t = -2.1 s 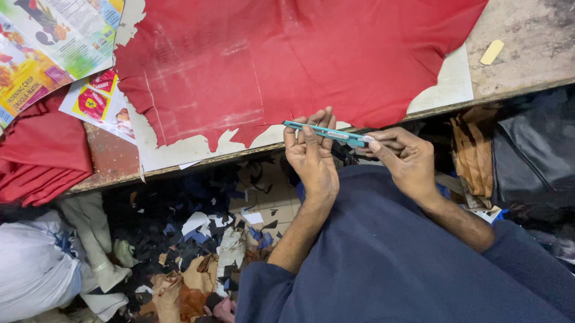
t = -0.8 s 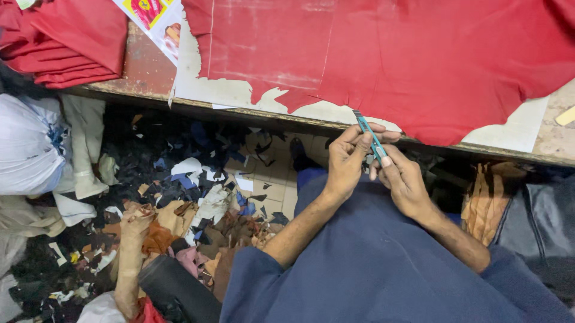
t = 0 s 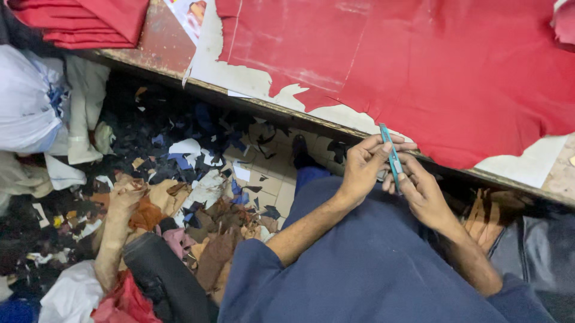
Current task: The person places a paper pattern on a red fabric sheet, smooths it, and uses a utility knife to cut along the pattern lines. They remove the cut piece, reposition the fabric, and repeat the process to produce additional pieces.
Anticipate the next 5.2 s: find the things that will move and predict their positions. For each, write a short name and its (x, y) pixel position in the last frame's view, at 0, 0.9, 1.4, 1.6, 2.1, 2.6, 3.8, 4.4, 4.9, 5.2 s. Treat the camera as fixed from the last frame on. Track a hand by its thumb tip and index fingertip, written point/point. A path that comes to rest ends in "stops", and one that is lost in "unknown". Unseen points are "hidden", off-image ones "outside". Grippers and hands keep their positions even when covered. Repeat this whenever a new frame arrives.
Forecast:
teal utility knife: (392, 156) (235, 51) (239, 52) (279, 63) (299, 71) (371, 96) outside outside outside outside
left hand: (386, 143)/(401, 140) (219, 49)/(210, 48) unknown
right hand: (398, 174)/(387, 158) (239, 54)/(227, 47) (255, 55)/(253, 53) (285, 66)/(275, 62) (308, 75)/(297, 68) (377, 103)/(359, 94) outside outside unknown

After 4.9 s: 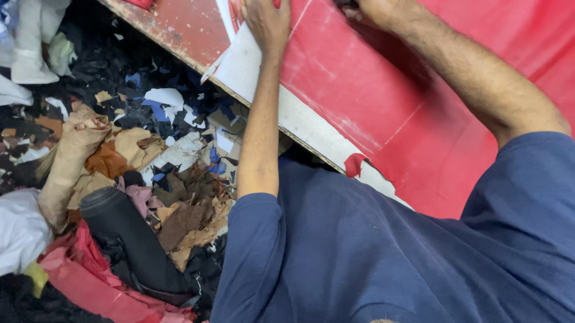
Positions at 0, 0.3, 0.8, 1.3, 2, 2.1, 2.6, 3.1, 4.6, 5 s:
teal utility knife: (366, 19) (383, 36) (447, 83) (456, 92) (309, 29) (312, 28) (317, 26) (268, 116) (370, 201) (384, 208)
rectangular red leather piece: hidden hidden hidden hidden hidden hidden hidden (340, 88) (345, 85) (358, 94)

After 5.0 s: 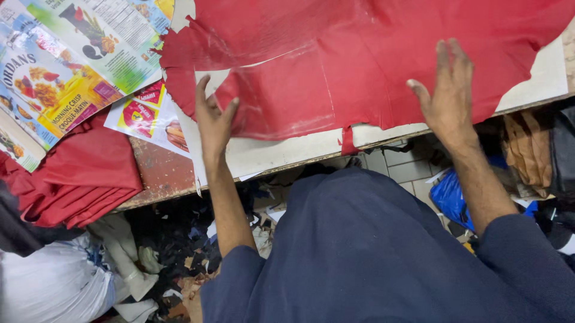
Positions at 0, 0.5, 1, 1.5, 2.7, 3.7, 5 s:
teal utility knife: (405, 137) (430, 125) (457, 112) (457, 112) (449, 106) (522, 63) (447, 48)
rectangular red leather piece: (277, 97) (371, 77) (398, 68) (407, 66) (397, 61) stops
left hand: (239, 103)/(213, 77) (341, 98)/(351, 74) (339, 113)/(331, 76) (348, 124)/(335, 66) (350, 127)/(343, 65) (351, 127)/(342, 64) (343, 125)/(342, 64)
right hand: (406, 90)/(430, 53) (421, 73)/(429, 49) (453, 69)/(452, 49) (466, 69)/(467, 49) (438, 108)/(460, 85) (502, 76)/(506, 72) (442, 58)/(446, 41)

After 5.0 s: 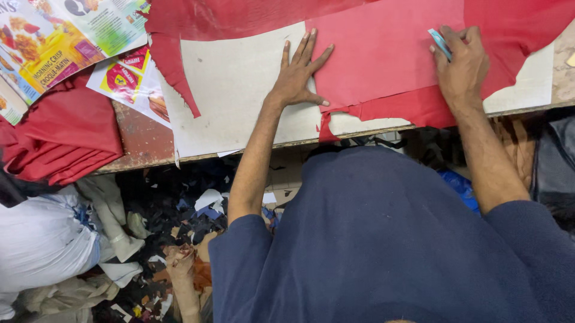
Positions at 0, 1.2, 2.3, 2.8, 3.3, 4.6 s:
teal utility knife: (440, 43) (362, 126) (442, 53) (442, 56) (398, 91) (352, 109)
left hand: (328, 112)/(333, 48) (324, 111)/(333, 43) (336, 106)/(327, 42) (325, 99)/(318, 41) (327, 114)/(320, 41) (321, 116)/(321, 40)
right hand: (433, 52)/(439, 35) (354, 132)/(354, 125) (423, 66)/(441, 39) (422, 68)/(441, 41) (401, 95)/(382, 84) (343, 118)/(334, 111)

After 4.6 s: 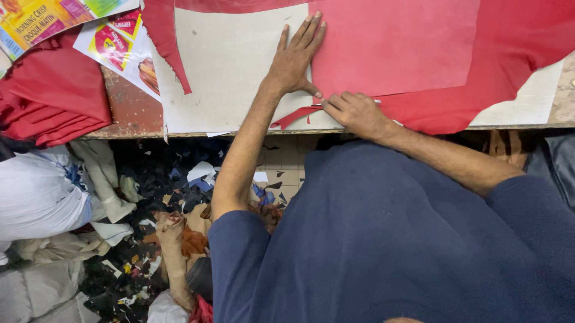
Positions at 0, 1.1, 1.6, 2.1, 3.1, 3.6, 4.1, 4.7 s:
teal utility knife: (346, 103) (503, 80) outside outside outside outside outside (452, 110)
left hand: (315, 105)/(323, 25) (307, 102)/(319, 23) (339, 62)/(319, 14) (358, 61)/(324, 5) (361, 62)/(317, 7) (454, 37)/outside (442, 49)/outside (443, 46)/outside
right hand: (336, 111)/(328, 103) (502, 87)/(485, 77) (432, 4)/outside (326, 3)/outside outside outside (471, 6)/outside (449, 125)/(453, 102)

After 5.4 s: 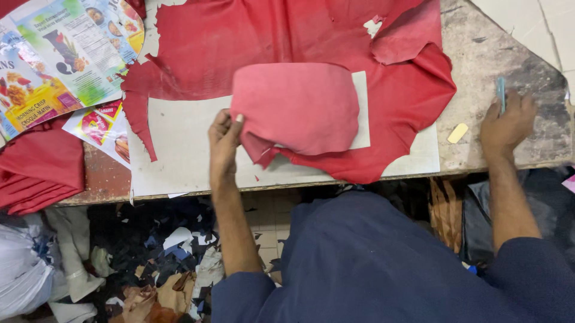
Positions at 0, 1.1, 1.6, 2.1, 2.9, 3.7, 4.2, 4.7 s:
teal utility knife: (501, 95) (505, 109) (505, 109) (505, 109) (505, 109) (505, 109) (505, 109) hidden
large red leather sheet: (292, 40) (303, 60) (316, 39) (316, 39) (298, 42) (312, 79) (289, 135) (302, 131)
rectangular red leather piece: (295, 108) outside outside outside hidden hidden hidden hidden
left hand: (240, 117)/(242, 116) outside unknown
right hand: (498, 110)/(507, 97) (321, 79)/(319, 80) (371, 133)/(371, 124) (394, 163)/(409, 149) (435, 90)/(462, 76) (454, 180)/(457, 170) (387, 266)/(394, 264) unknown

